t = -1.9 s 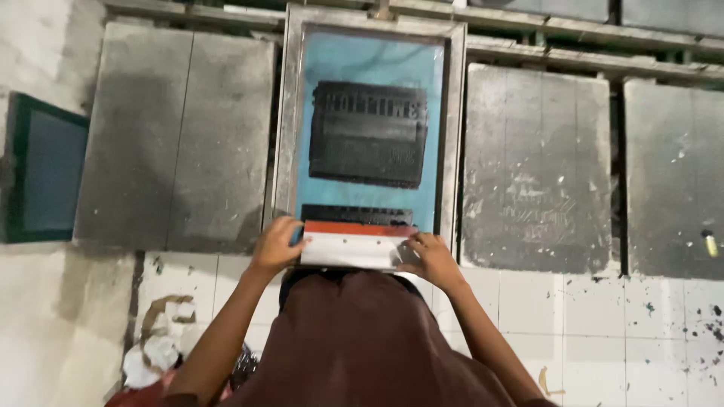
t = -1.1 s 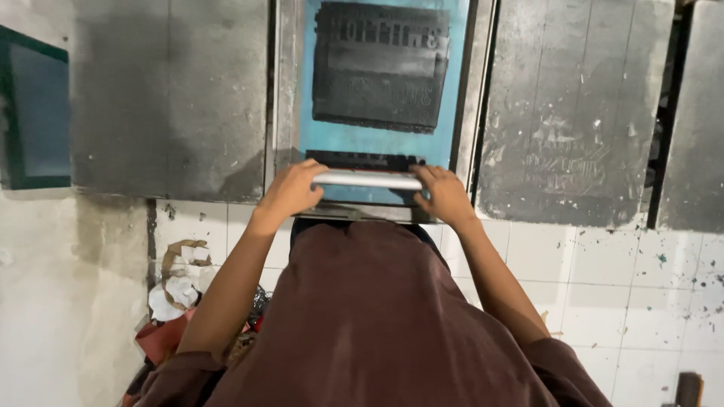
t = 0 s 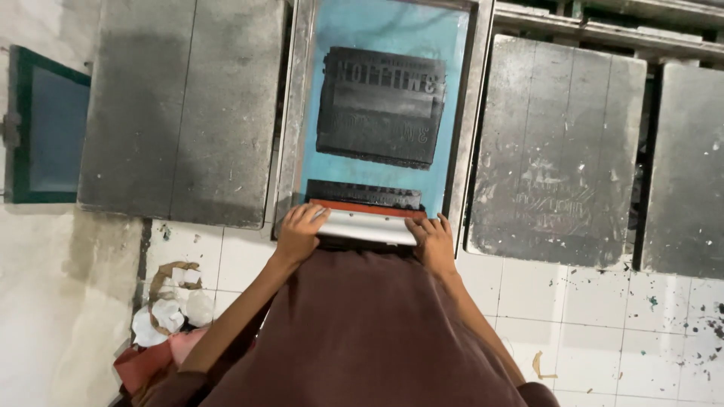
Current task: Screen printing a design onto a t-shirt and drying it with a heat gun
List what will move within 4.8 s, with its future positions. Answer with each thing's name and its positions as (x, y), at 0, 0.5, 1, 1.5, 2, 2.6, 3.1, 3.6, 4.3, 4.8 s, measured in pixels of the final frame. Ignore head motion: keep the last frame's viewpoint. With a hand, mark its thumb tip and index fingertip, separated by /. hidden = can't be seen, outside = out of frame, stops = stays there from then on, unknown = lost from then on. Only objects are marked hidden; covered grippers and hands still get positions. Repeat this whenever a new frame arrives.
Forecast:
metal squeegee with orange blade: (366, 224) (385, 112) (373, 158) (384, 91) (374, 214) (390, 74) (377, 150) (377, 99) (383, 85) (372, 162)
left hand: (313, 232)/(330, 210) (332, 116)/(340, 103) (321, 153)/(330, 139) (332, 94)/(340, 75) (315, 220)/(328, 203) (334, 71)/(343, 58) (319, 156)/(330, 138) (318, 103)/(328, 83) (324, 93)/(338, 71) (310, 167)/(325, 152)
right hand: (417, 245)/(407, 220) (436, 130)/(426, 111) (429, 179)/(418, 154) (438, 114)/(428, 91) (430, 238)/(420, 212) (449, 94)/(437, 76) (439, 169)/(425, 147) (439, 124)/(428, 100) (444, 102)/(432, 81) (434, 178)/(419, 160)

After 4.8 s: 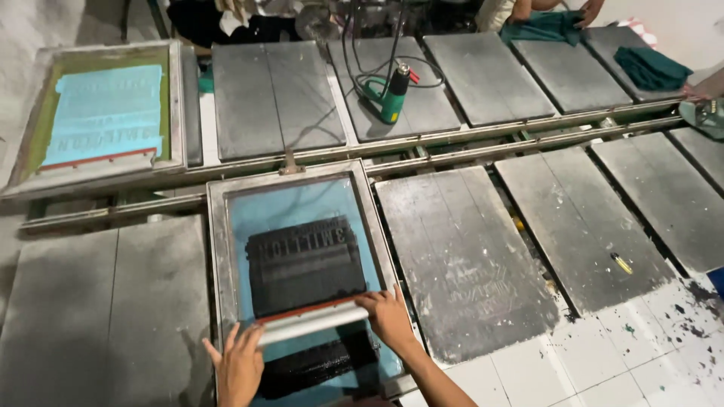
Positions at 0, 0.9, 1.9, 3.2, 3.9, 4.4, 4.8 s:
metal squeegee with orange blade: (313, 320) (308, 317) (306, 274) (317, 270) (312, 263) (311, 258) (306, 241)
left hand: (256, 350)/(267, 328) (253, 340)/(259, 330) (255, 298)/(258, 279) (266, 290)/(267, 281) (266, 285)/(266, 278) (265, 277)/(265, 270) (258, 255)/(262, 250)
right hand: (373, 312)/(355, 301) (365, 315)/(358, 305) (359, 271)/(354, 263) (367, 270)/(363, 258) (359, 262)/(357, 253) (359, 256)/(350, 246) (350, 238)/(337, 229)

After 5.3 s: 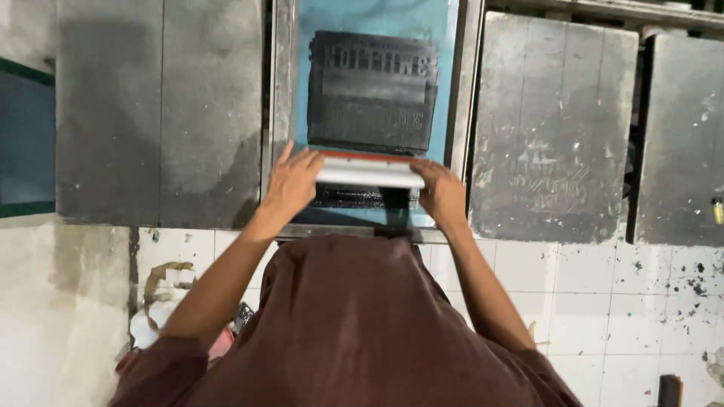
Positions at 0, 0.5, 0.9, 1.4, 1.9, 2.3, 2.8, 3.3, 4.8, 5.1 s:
metal squeegee with orange blade: (366, 171) (362, 206) (364, 216) (363, 217) (363, 215) (364, 213) (362, 214) (365, 212) (377, 90) (380, 36)
left hand: (311, 179)/(323, 160) (310, 218)/(322, 200) (309, 231)/(325, 210) (308, 233)/(325, 211) (308, 230)/(325, 209) (310, 228)/(324, 209) (311, 229)/(324, 209) (310, 226)/(324, 207) (321, 96)/(331, 79) (310, 39)/(326, 20)
right hand: (426, 190)/(410, 165) (418, 226)/(405, 202) (419, 235)/(403, 212) (415, 236)/(402, 213) (416, 235)/(404, 211) (417, 233)/(403, 209) (418, 232)/(404, 209) (417, 229)/(402, 206) (442, 103)/(425, 84) (448, 55)/(431, 30)

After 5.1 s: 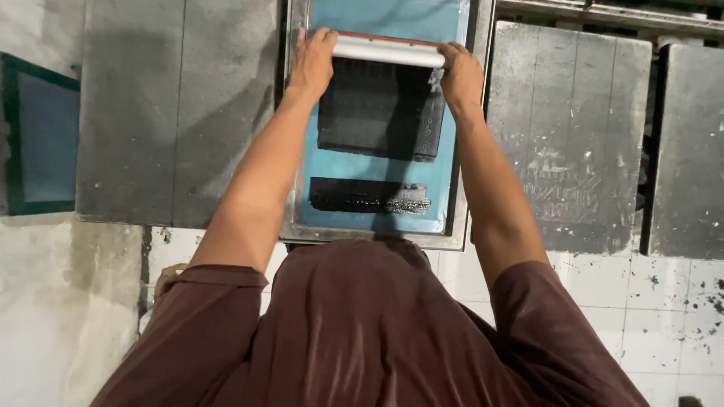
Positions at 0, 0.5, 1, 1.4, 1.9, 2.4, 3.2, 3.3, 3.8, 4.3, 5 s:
metal squeegee with orange blade: (388, 51) (374, 171) (388, 64) (369, 207) (367, 226) (370, 225) (375, 201) (376, 174) (383, 66) (380, 158) (381, 116)
left hand: (320, 54)/(336, 36) (314, 178)/(328, 163) (324, 70)/(339, 46) (310, 210)/(327, 198) (310, 239)/(330, 220) (311, 240)/(331, 219) (322, 209)/(333, 197) (324, 182)/(336, 169) (324, 72)/(334, 55) (321, 165)/(334, 148) (323, 117)/(335, 101)
right hand: (454, 70)/(437, 46) (438, 192)/(421, 168) (448, 87)/(434, 60) (428, 229)/(413, 205) (419, 245)/(407, 223) (422, 247)/(409, 224) (432, 225)/(416, 199) (432, 195)/(418, 171) (444, 81)/(427, 67) (441, 178)/(425, 160) (444, 136)/(427, 115)

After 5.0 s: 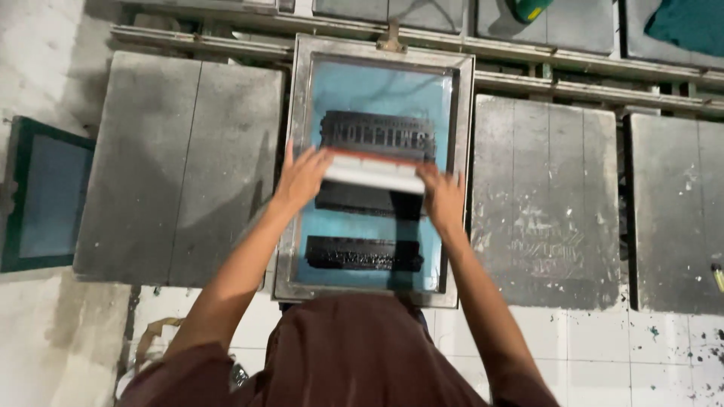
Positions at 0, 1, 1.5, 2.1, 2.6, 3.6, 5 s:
metal squeegee with orange blade: (374, 172) (360, 274) (360, 274) (364, 266) (366, 261) (364, 270) (369, 209)
left hand: (321, 172)/(332, 158) (303, 290)/(322, 269) (305, 289)/(323, 270) (307, 275)/(323, 261) (312, 267)/(323, 253) (307, 276)/(319, 261) (311, 213)/(323, 205)
right hand: (434, 190)/(417, 171) (414, 299)/(399, 273) (413, 298)/(399, 273) (420, 289)/(404, 262) (426, 276)/(406, 258) (419, 291)/(402, 266) (425, 229)/(408, 209)

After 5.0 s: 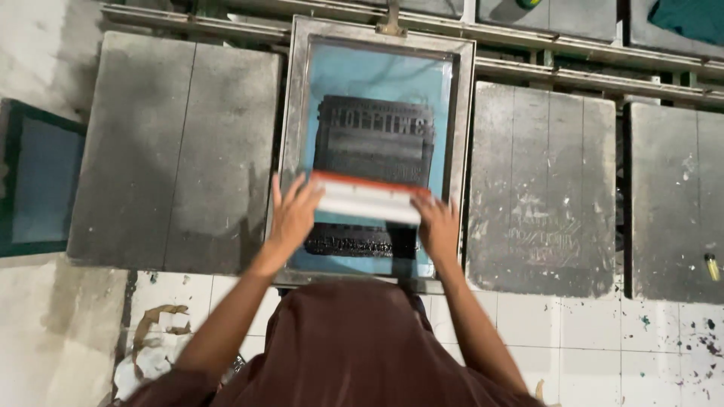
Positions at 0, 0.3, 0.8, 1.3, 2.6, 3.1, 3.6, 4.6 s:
metal squeegee with orange blade: (369, 198) (360, 256) (361, 265) (364, 267) (364, 263) (293, 231) (194, 179) (163, 227)
metal-framed blue printing screen with black ink: (372, 153) (372, 153) (372, 153) (372, 153) (373, 156) (329, 126) (228, 72) (197, 110)
left hand: (311, 201)/(324, 193) (301, 271)/(319, 249) (304, 282)/(326, 260) (323, 285)/(316, 255) (268, 230)/(272, 239) (185, 185)/(191, 200) (89, 143)/(101, 153) (44, 200)/(60, 209)
right hand: (425, 218)/(409, 199) (415, 277)/(400, 255) (400, 290)/(400, 261) (410, 289)/(431, 257) (468, 249)/(457, 266) (413, 235)/(401, 239) (307, 156)/(296, 174) (277, 207)/(275, 221)

